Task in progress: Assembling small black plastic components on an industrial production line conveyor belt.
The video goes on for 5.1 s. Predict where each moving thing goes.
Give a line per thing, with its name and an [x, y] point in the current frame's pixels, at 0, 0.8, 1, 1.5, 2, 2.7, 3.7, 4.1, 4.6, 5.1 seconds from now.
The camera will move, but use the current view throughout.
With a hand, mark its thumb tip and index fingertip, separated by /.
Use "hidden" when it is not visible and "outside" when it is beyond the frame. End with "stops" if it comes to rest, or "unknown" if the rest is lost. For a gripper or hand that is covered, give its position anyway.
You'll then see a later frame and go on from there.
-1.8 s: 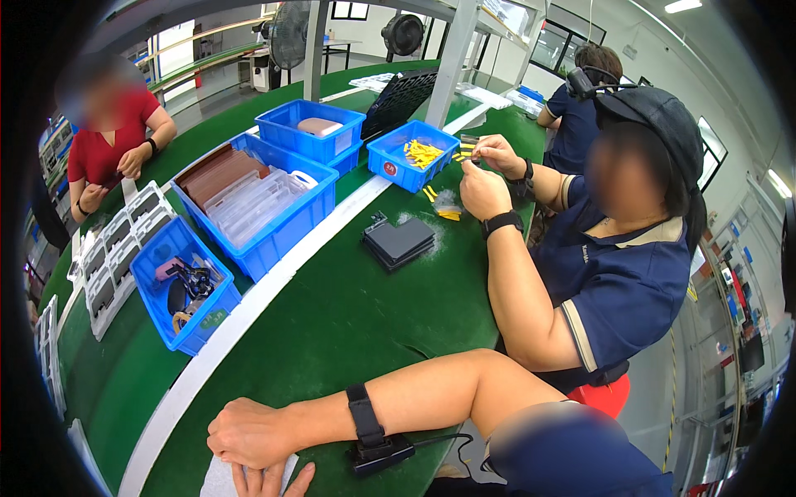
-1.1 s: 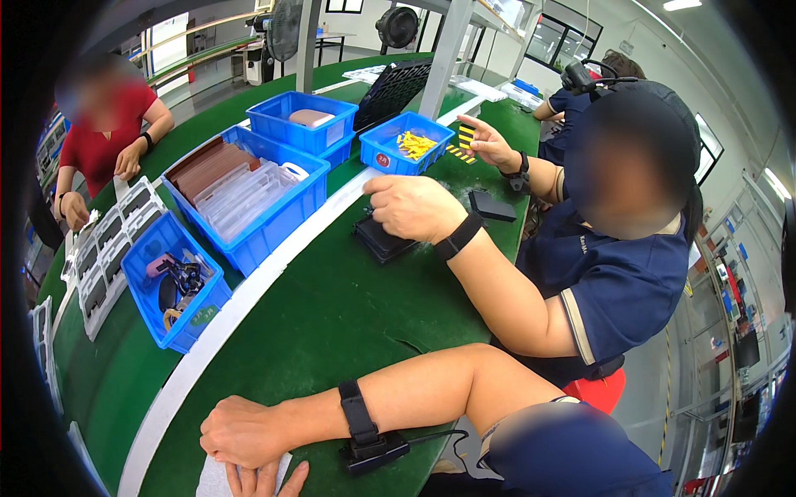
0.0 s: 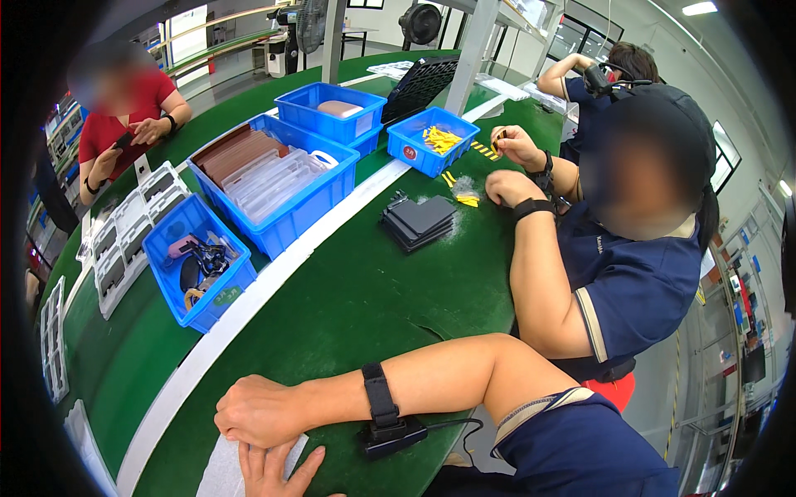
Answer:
stack of black plastic plates: [419, 222] [419, 222] [419, 222] [419, 222] [419, 222] [419, 222] [411, 221] [404, 226] [280, 326] [261, 351]
left hand: outside/[319, 454] outside/[329, 452] [310, 480]/[309, 462] [306, 483]/[308, 473] [311, 478]/[309, 467] [314, 479]/[312, 469] [320, 467]/[317, 458] [320, 464]/[318, 455] [316, 460]/[315, 448] [316, 464]/[314, 455]
right hand: [236, 436]/[239, 432] [237, 431]/[238, 429] [238, 432]/[237, 431] [237, 435]/[235, 434] [237, 432]/[235, 430] [237, 434]/[238, 431] [414, 174]/[434, 186] [395, 191]/[420, 207] [280, 292]/[313, 289] [300, 360]/[252, 298]

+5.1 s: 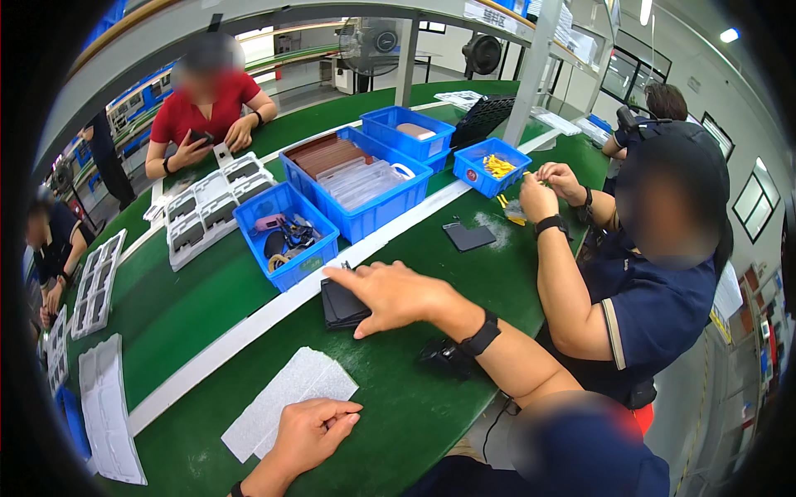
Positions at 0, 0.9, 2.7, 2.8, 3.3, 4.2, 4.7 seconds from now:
left hand: [356, 418]/[356, 410] [348, 335]/[308, 297] [326, 397]/[327, 372] [326, 396]/[326, 372] [326, 395]/[326, 374] [322, 398]/[323, 375] [336, 395]/[337, 373]
right hand: [364, 327]/[333, 270] [358, 321]/[317, 287] [384, 304]/[338, 290] [381, 305]/[334, 288] [389, 307]/[338, 290] [385, 309]/[336, 288] [394, 315]/[347, 289]

